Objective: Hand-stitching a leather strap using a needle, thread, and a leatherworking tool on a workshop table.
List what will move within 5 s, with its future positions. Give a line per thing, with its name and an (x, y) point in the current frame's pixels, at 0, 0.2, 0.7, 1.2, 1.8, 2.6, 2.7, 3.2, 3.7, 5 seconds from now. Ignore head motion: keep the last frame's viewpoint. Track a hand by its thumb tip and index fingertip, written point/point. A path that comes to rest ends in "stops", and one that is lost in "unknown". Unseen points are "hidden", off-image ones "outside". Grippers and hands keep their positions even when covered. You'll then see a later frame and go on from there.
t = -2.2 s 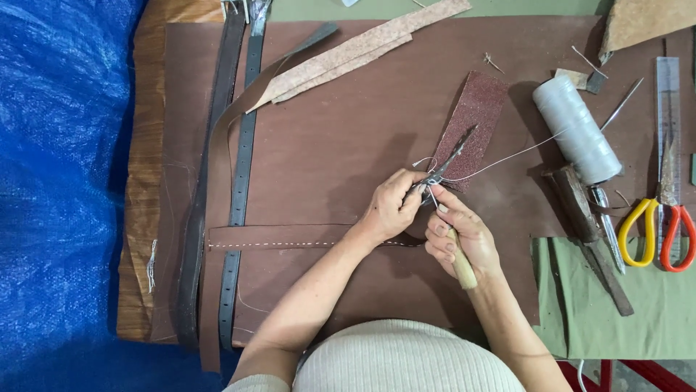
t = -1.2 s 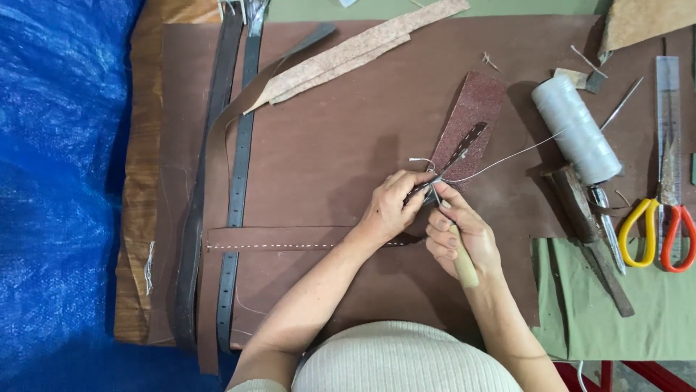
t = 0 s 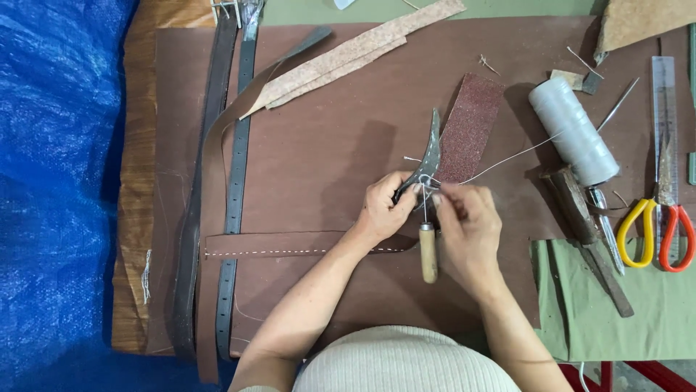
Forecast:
wooden-handled stitching awl: (427, 242) (427, 243) (428, 240) (429, 239) (426, 242) (426, 236) (426, 237) (419, 242) (436, 249) (468, 243)
white thread: (473, 179) (480, 177) (478, 179) (482, 175) (478, 175) (479, 174) (480, 174) (480, 175) (481, 175) (459, 160)
left hand: (415, 186)/(419, 182) (416, 187)/(420, 183) (417, 184)/(423, 179) (415, 186)/(421, 183) (414, 182)/(421, 180) (413, 180)/(416, 185) (415, 179)/(420, 183) (415, 181)/(417, 178) (413, 183)/(418, 176) (404, 176)/(408, 176)
right hand: (438, 199)/(442, 186) (424, 188)/(431, 181) (510, 177)/(504, 179) (513, 187)/(524, 185) (439, 197)/(435, 194) (499, 201)/(506, 191) (433, 218)/(440, 203) (416, 217)/(425, 205) (428, 222)/(426, 188) (453, 246)/(454, 224)

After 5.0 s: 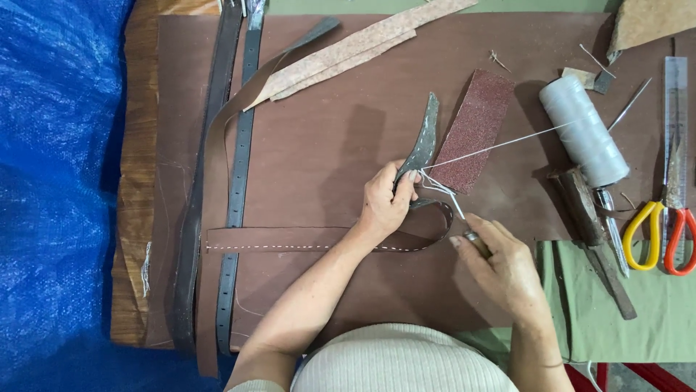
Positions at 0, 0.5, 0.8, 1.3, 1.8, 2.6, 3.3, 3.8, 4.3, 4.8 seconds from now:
brown leather strap with white stitching: (405, 241) (405, 241) (404, 241) (402, 241) (404, 241) (405, 240) (404, 241) (406, 242) (417, 242) (434, 248)
wooden-handled stitching awl: (475, 241) (459, 227) (464, 242) (474, 236) (470, 232) (510, 214) stops
white thread: (468, 156) (467, 157) (465, 158) (463, 159) (463, 159) (452, 161) (434, 199) (454, 159) (473, 162) (493, 153)
left hand: (411, 171)/(415, 171) (414, 174)/(419, 170) (414, 174)/(417, 174) (412, 173)/(416, 172) (411, 174)/(414, 170) (415, 174)/(417, 170) (416, 176)/(416, 169) (416, 177)/(415, 170) (424, 186)/(427, 176) (448, 221)/(441, 174)
right hand: (460, 243)/(461, 221) (442, 231)/(444, 213) (452, 232)/(442, 221) (469, 243)/(462, 230) (464, 237)/(457, 223) (423, 190)/(427, 180) (445, 230)/(441, 229) (448, 212)/(445, 207) (449, 191)/(457, 182) (460, 194)/(467, 180)

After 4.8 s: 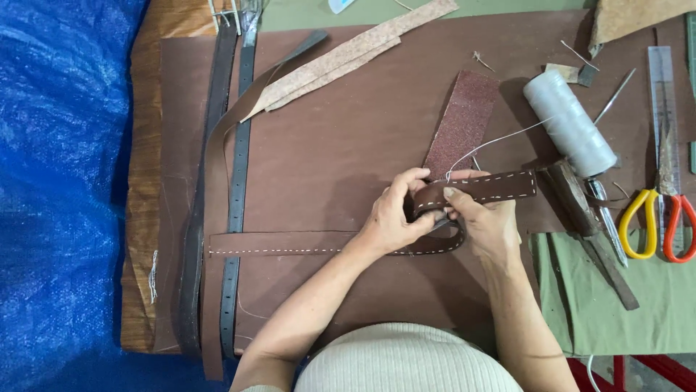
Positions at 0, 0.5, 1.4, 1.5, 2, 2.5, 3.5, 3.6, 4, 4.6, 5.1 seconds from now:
brown leather strap with white stitching: (424, 244) (383, 226) (345, 206) (344, 207) (338, 206) (341, 209) (351, 210) (353, 212) (350, 209) stops
wooden-handled stitching awl: (496, 208) (496, 208) (496, 208) (496, 208) (496, 208) (492, 202) (494, 201) (495, 200) (495, 202) (489, 244) (471, 251)
white thread: (475, 149) (475, 146) (479, 162) (481, 163) (471, 163) (468, 159) (477, 155) (478, 157) (481, 158) (480, 161) (477, 164)
left hand: (437, 218)/(427, 172) (373, 250)/(384, 206) (438, 213)/(439, 193) (436, 214)/(439, 198) (431, 199)/(434, 191) (427, 196)/(429, 174) (441, 243)/(439, 199) (436, 247)/(440, 203) (434, 215)/(434, 195) (435, 205)/(438, 188) (441, 205)/(440, 196)
right hand: (446, 190)/(453, 177) (468, 183)/(476, 170) (447, 201)/(457, 191) (447, 202)/(457, 192) (436, 208)/(437, 212) (477, 200)/(495, 191) (485, 200)/(490, 184) (487, 200)/(489, 185) (489, 202)/(492, 179) (492, 217)/(494, 202) (464, 213)/(468, 214)

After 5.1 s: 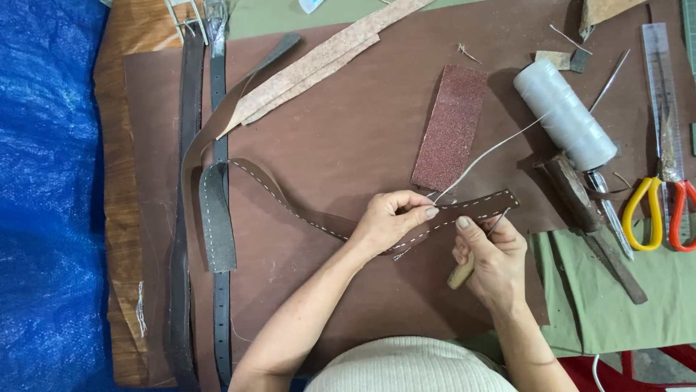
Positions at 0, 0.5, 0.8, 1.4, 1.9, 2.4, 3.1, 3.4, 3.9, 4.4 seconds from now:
wooden-handled stitching awl: (471, 262) (467, 265) (463, 264) (469, 263) (467, 261) (442, 273) (439, 257) (439, 256) (438, 256) (439, 245)
left hand: (435, 213)/(434, 203) (427, 213)/(430, 206) (425, 215)/(428, 206) (436, 260)/(430, 204) (415, 205)/(423, 197) (416, 201)/(420, 192) (416, 206)/(419, 193) (416, 206)/(419, 195) (418, 206)/(420, 194) (417, 207)/(426, 193)
right hand: (460, 221)/(464, 221) (460, 223)/(463, 220) (461, 219)/(463, 219) (469, 213)/(472, 214) (493, 220)/(486, 190) (432, 234)/(430, 212) (428, 218)/(427, 202) stops

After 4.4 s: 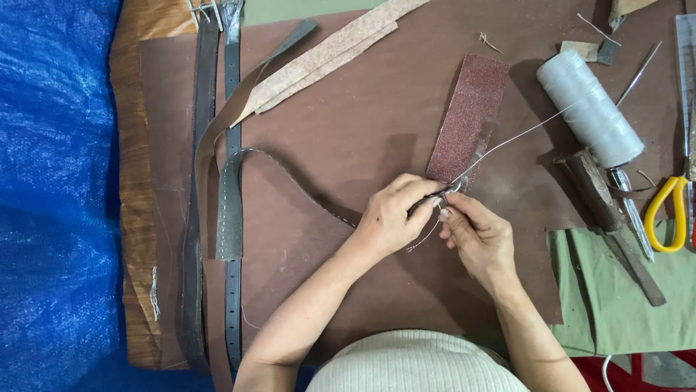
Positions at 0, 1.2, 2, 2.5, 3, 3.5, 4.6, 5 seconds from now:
brown leather strap with white stitching: (344, 219) (371, 231) (374, 230) (379, 232) (383, 228) (387, 228) (387, 230) (379, 232)
white thread: (480, 159) (525, 193) (523, 206) (525, 209) (526, 210) (529, 201) (519, 197) (518, 196)
left hand: (433, 200)/(443, 186) (470, 273)/(481, 222) (477, 243)/(472, 254) (483, 248)/(475, 260) (484, 249)/(467, 267) (481, 249)/(469, 264) (485, 256)/(476, 267) (478, 242)/(475, 247)
right hand: (445, 210)/(444, 198) (511, 237)/(491, 233) (516, 257)/(500, 241) (503, 250)/(487, 250) (502, 253)/(490, 263) (503, 250)/(491, 261) (503, 245)/(485, 249) (468, 270)/(484, 243)

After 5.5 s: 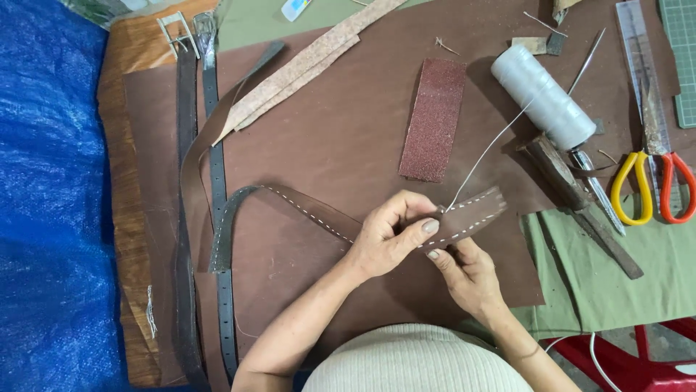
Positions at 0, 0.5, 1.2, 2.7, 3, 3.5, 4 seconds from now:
brown leather strap with white stitching: (346, 228) (338, 226) (352, 266) (353, 263) (355, 260) stops
wooden-handled stitching awl: (451, 252) (446, 245) (447, 251) (441, 243) (444, 241) stops
white thread: (472, 171) (469, 166) (449, 161) (449, 158) (440, 152) stops
left hand: (437, 224)/(437, 213) (435, 245)/(416, 187) (407, 214)/(406, 189) (434, 184)/(438, 187) (419, 178)/(426, 177) stops
right hand: (436, 254)/(433, 234) (437, 252)/(438, 243) (454, 241)/(430, 254) (439, 254)/(435, 237) (441, 249)/(434, 241) stops

